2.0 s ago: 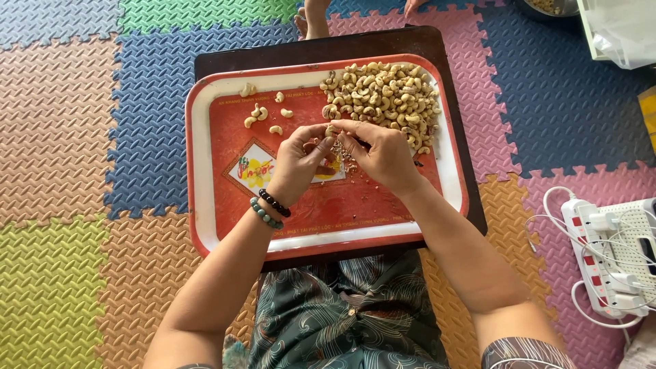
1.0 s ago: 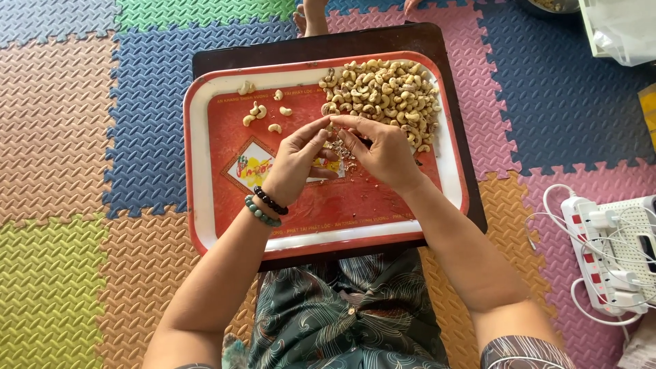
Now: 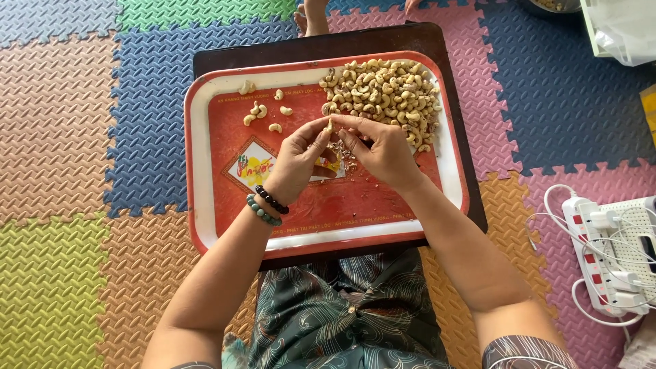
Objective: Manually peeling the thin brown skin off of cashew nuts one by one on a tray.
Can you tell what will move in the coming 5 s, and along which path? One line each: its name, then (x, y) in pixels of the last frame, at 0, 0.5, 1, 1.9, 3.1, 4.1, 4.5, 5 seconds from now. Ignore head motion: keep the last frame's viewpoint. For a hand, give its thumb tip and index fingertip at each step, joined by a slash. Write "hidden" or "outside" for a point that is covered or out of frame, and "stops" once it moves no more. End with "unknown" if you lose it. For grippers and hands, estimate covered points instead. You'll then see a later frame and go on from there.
small black-handled knife: (364, 139) (366, 140) (370, 140) (370, 141) (391, 126) (374, 131) (363, 144) (361, 145)
cashew nut: (330, 125) (332, 124) (338, 128) (335, 133) hidden (265, 136) stops
left hand: (326, 130)/(331, 117) (327, 130)/(333, 117) (329, 133)/(334, 125) (321, 134)/(332, 121) (265, 108)/(242, 95) (320, 131)/(326, 119) (321, 133)/(327, 120) (324, 136)/(325, 116)
right hand: (339, 132)/(329, 118) (343, 127)/(334, 117) (347, 131)/(338, 126) (347, 129)/(338, 124) (369, 124)/(363, 94) (355, 127)/(347, 107) (334, 140)/(327, 123) (338, 137)/(328, 122)

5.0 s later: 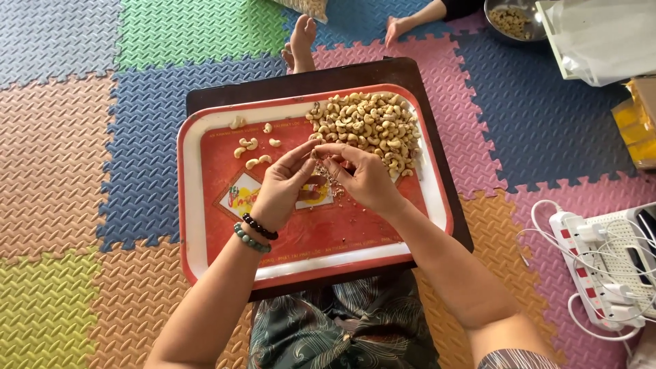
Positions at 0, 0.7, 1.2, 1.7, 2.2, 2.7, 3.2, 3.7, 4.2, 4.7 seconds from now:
small black-handled knife: (346, 167) (347, 167) (347, 169) (343, 169) (344, 164) (344, 166) (347, 163) (352, 163) (345, 155) (337, 148)
left hand: (312, 160)/(313, 142) (312, 162)/(314, 143) (310, 160)/(313, 146) (308, 157)/(306, 148) (309, 155)/(309, 143) (314, 159)/(311, 146) (319, 161)/(313, 148) (320, 159)/(317, 148) (298, 146)/(296, 144) (312, 158)/(308, 131)
right hand: (324, 161)/(314, 147) (324, 162)/(317, 149) (324, 164)/(318, 156) (323, 160)/(312, 154) (321, 158)/(313, 140) (321, 159)/(314, 144) (324, 157)/(316, 148) (330, 155)/(320, 149) (335, 138)/(321, 117) (317, 147)/(312, 117)

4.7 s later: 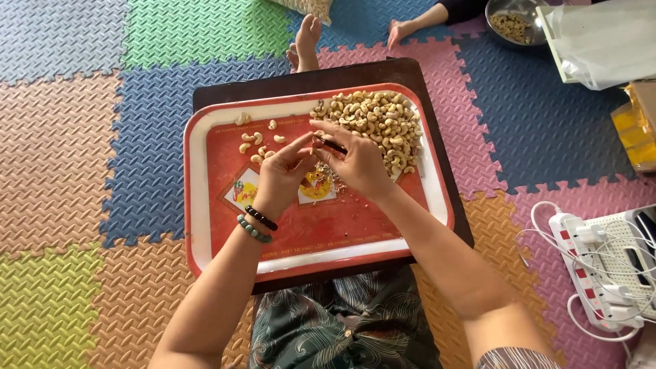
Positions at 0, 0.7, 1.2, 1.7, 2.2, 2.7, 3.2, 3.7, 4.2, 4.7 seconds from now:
small black-handled knife: (337, 148) (341, 164) (341, 166) (341, 168) (339, 165) (344, 159) (345, 158) (344, 161) (341, 161) (339, 151)
cashew nut: (315, 150) (305, 152) (304, 153) (308, 156) (305, 150) (310, 147) (311, 147) (311, 151) (312, 152) (287, 137)
left hand: (312, 159)/(308, 132) (298, 148)/(306, 142) (300, 150)/(307, 146) (306, 153)/(309, 149) (297, 148)/(304, 143) (299, 146)/(302, 142) (305, 151)/(307, 139) (316, 159)/(306, 144) (313, 156)/(306, 153) (295, 144)/(286, 142)
right hand: (317, 147)/(312, 118) (321, 160)/(309, 151) (320, 163)/(311, 158) (318, 166)/(312, 159) (316, 159)/(308, 153) (321, 153)/(313, 142) (323, 151)/(314, 145) (320, 153)/(312, 147) (317, 156)/(310, 144) (333, 134)/(327, 119)

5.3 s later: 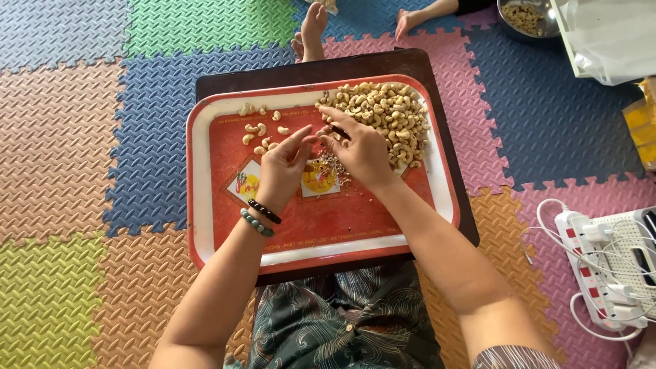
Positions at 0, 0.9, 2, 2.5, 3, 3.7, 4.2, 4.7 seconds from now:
small black-handled knife: (342, 133) (341, 157) (343, 158) (345, 155) (343, 156) (346, 157) stops
cashew nut: (322, 133) (307, 143) (311, 141) (314, 142) stops
right hand: (323, 138)/(320, 105) (317, 154)/(306, 141) (320, 152)/(314, 141) (319, 148)/(314, 137) (320, 149)/(317, 142) (321, 152)/(317, 138) (320, 154)/(316, 139) (328, 147)/(320, 138)

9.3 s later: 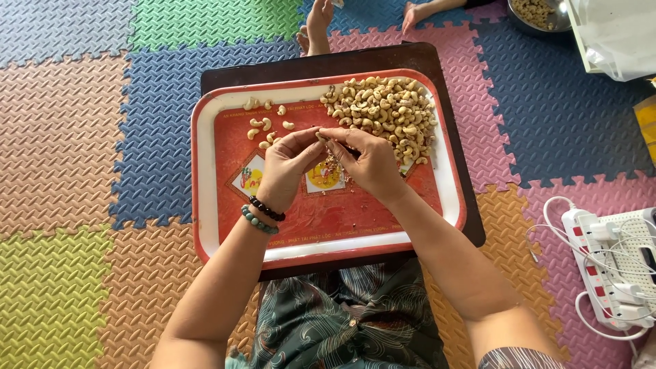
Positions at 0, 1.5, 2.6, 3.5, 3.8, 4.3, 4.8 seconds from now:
small black-handled knife: (353, 151) (352, 153) (352, 153) (367, 158) stops
cashew nut: (321, 136) (320, 139) (319, 135) (335, 147) stops
left hand: (320, 144)/(317, 128) (315, 142)/(317, 131) (316, 141)/(316, 131) (332, 152)/(331, 142) (329, 150)/(329, 140) (326, 147)/(328, 132) (331, 150)/(330, 137)
right hand: (326, 142)/(319, 132) (329, 144)/(322, 137) (330, 145)/(322, 134) (343, 151)/(335, 142) stops

